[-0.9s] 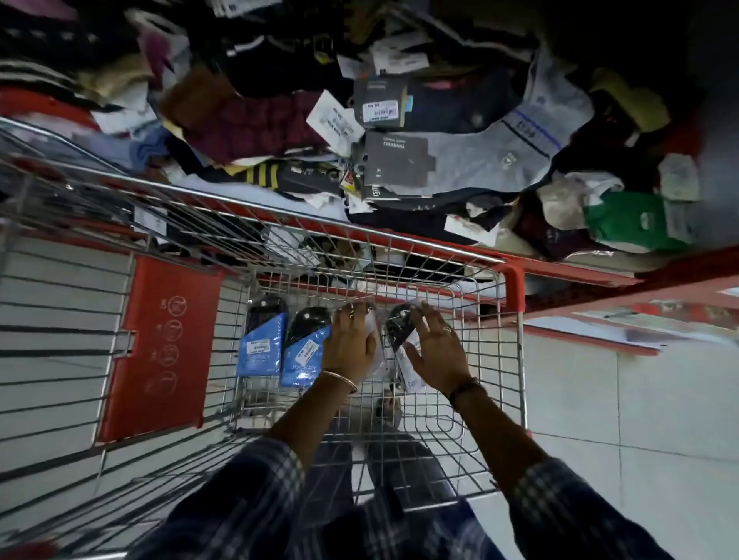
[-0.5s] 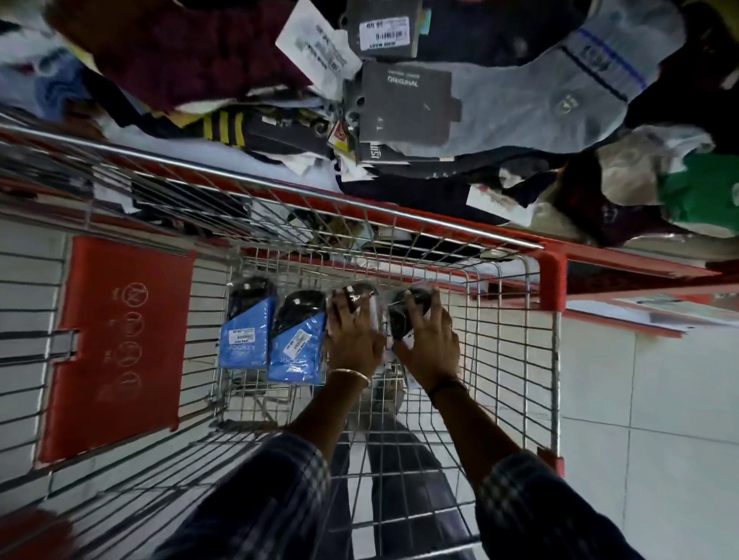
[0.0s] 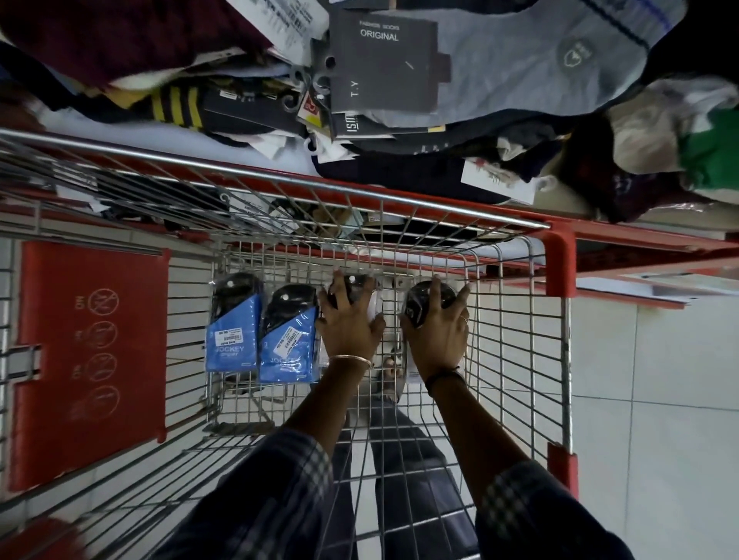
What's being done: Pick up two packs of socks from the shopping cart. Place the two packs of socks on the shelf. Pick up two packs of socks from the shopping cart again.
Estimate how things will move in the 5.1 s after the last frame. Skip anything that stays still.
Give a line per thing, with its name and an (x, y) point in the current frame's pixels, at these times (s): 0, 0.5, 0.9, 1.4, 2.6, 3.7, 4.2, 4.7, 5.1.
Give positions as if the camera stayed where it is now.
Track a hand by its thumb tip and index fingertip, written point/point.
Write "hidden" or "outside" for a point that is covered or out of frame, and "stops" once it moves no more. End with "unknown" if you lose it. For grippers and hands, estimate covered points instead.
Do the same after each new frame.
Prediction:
grey and black Reebok sock pack: (431, 327) (428, 331) (467, 326) hidden hidden hidden hidden hidden hidden
blue and black Jockey sock pack: (289, 335) (289, 335) (289, 335) (289, 335) (289, 335) (289, 335) (289, 335) (278, 332) (309, 331)
left hand: (381, 319)/(367, 280) (385, 320)/(372, 279) (394, 315)/(366, 237) unknown
right hand: (399, 314)/(438, 278) (405, 320)/(434, 288) (431, 311)/(481, 269) unknown

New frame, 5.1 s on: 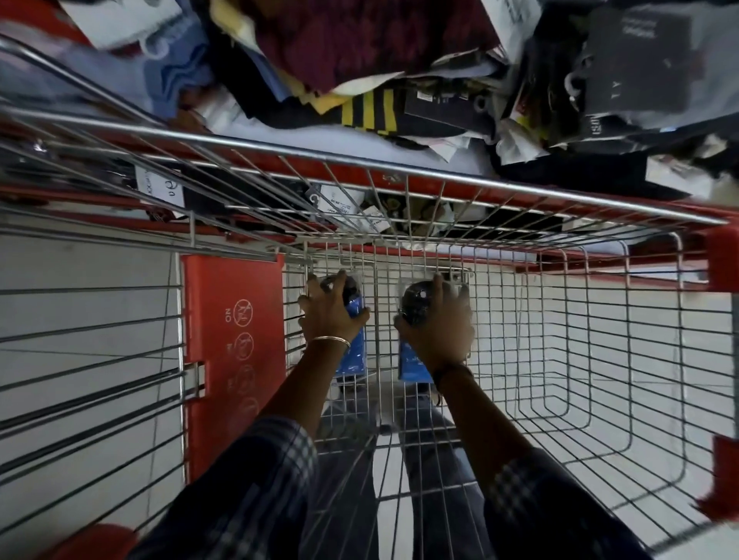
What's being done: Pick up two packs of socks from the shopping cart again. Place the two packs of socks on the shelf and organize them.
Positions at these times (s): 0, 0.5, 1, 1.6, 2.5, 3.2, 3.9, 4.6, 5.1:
blue and black Jockey sock pack: (344, 326) (357, 318) (442, 417) hidden hidden hidden hidden hidden hidden
blue and black Jockey sock pack: (418, 331) (430, 324) (678, 370) hidden hidden hidden hidden hidden hidden
left hand: (369, 311)/(343, 274) (382, 313)/(361, 262) (493, 319)/(424, 176) unknown
right hand: (395, 320)/(440, 277) (407, 311)/(440, 271) (568, 328)/outside unknown

